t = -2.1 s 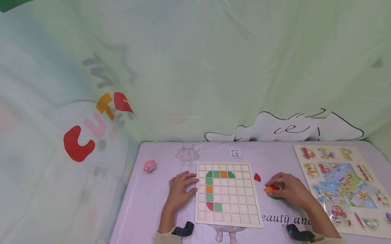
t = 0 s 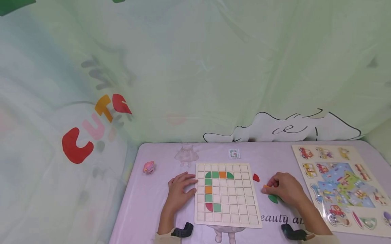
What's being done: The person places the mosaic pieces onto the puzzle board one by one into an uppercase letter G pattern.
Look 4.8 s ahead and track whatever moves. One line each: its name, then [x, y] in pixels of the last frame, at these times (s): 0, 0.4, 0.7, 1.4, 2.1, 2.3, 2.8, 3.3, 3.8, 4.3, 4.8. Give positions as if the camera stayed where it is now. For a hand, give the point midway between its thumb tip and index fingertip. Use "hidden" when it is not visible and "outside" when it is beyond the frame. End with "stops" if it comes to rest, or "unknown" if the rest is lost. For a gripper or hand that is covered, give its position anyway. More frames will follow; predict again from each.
orange square tile: [267, 188] [267, 188] [264, 186] [237, 197] [226, 208] stops
right hand: [275, 188] [274, 189] [270, 187] [245, 196] [235, 205] stops

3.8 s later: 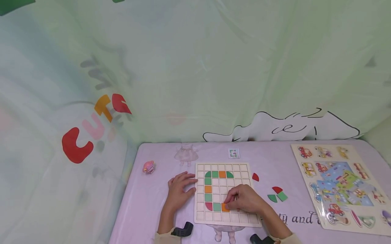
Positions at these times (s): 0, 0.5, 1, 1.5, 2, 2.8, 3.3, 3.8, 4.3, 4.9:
green quarter-circle tile: [272, 198] [272, 198] [272, 198] [272, 198] [272, 198] [272, 197] [266, 195] [249, 193] [238, 200] [233, 207]
right hand: [233, 205] [234, 205] [234, 202] [254, 192] [277, 192] [281, 197] [275, 195] [257, 192] [247, 198] [242, 206]

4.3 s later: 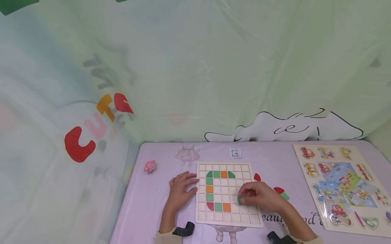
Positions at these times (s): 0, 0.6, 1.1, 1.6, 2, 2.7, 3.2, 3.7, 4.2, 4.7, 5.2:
green quarter-circle tile: [240, 200] [235, 207] stops
right hand: [249, 199] [244, 206] [245, 207] [245, 207] [245, 206] [245, 205] [245, 205] [250, 201] [276, 189] [287, 190] [289, 194]

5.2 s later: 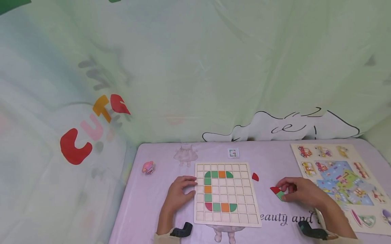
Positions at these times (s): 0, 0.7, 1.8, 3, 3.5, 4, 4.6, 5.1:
green square tile: [280, 195] [280, 195] [260, 192] [234, 194] [234, 195] [233, 195] stops
right hand: [287, 193] [288, 194] [269, 192] [242, 191] [242, 191] [242, 192] stops

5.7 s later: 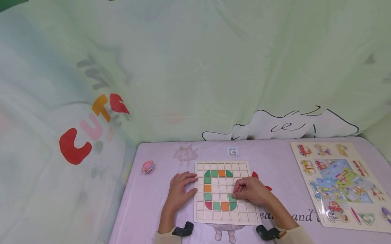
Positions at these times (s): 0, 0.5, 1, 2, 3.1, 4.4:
red quarter-circle tile: [269, 188] [268, 189] [266, 190] [265, 187] [260, 188] [232, 186]
right hand: [243, 195] [247, 187] [270, 184] [272, 189] [268, 188] [239, 186]

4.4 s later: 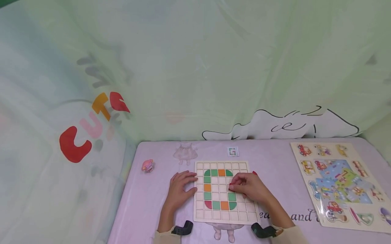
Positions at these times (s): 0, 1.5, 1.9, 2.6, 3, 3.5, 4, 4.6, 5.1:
right hand: [239, 186] [239, 188] [240, 187] [263, 175] [263, 175] [263, 175] [263, 176] [263, 176] [256, 176]

